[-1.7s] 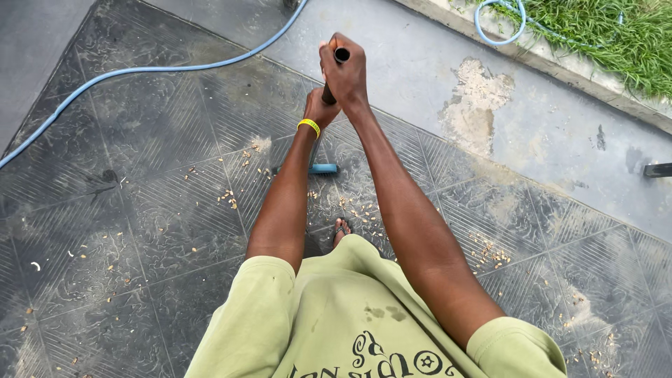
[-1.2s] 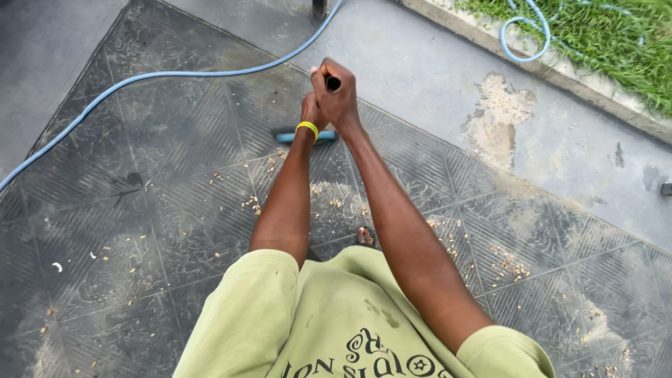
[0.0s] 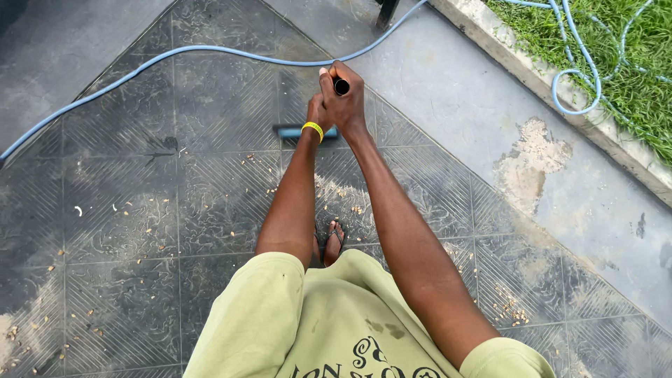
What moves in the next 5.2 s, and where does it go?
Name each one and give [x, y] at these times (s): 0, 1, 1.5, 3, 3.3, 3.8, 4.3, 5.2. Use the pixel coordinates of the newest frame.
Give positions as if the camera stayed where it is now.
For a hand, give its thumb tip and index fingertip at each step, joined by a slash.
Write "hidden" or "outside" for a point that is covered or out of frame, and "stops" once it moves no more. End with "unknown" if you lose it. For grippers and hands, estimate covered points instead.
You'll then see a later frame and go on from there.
blue-headed broom with black handle: [307, 132] [196, 136] [189, 155] [60, 75] [82, 142] [69, 118] outside outside
left hand: [340, 100]/[336, 103] [272, 71]/[267, 73] [255, 85]/[247, 88] [136, 52]/[135, 53] [130, 68]/[128, 75] [103, 71]/[101, 75] [55, 64]/[54, 67] [68, 74]/[66, 80]
right hand: [323, 71]/[333, 87] outside/[226, 26] [191, 13]/[200, 33] [10, 11]/[34, 31] outside outside outside outside

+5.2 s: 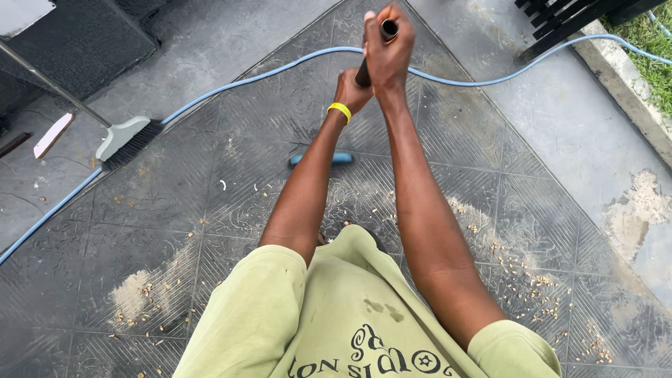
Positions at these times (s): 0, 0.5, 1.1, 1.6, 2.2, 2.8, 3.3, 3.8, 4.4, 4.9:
blue-headed broom with black handle: [323, 159] [328, 167] [311, 177] [235, 155] [205, 185] [190, 192] [134, 182] [87, 229] [73, 253] [117, 295]
left hand: [376, 82]/[368, 86] [372, 115]/[364, 116] [325, 121]/[318, 125] [268, 110]/[262, 108] [249, 127]/[242, 127] [219, 138]/[216, 140] [183, 134]/[180, 139] [138, 148]/[134, 148] [106, 165]/[104, 172] [117, 196]/[115, 200]
right hand: [369, 17]/[374, 36] [364, 71]/[375, 85] [300, 90]/[315, 98] [217, 101]/[231, 107] [185, 113]/[201, 121] [152, 148]/[172, 151] [102, 158]/[123, 161] outside/[21, 167] outside outside

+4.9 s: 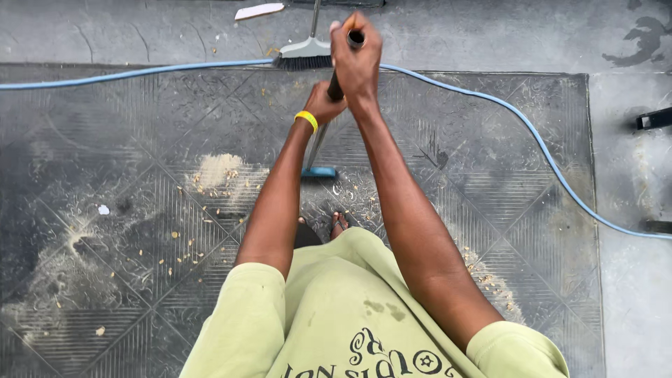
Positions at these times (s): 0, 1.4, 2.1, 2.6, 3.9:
blue-headed broom with black handle: [311, 171] [168, 150] [117, 140] [70, 192] outside
left hand: [348, 99]/[341, 100] [226, 86]/[219, 85] [167, 92]/[160, 92] [119, 108]/[114, 112] [50, 99]/[47, 99]
right hand: [336, 27]/[343, 46] [149, 42]/[162, 52] [67, 79]/[89, 88] outside outside

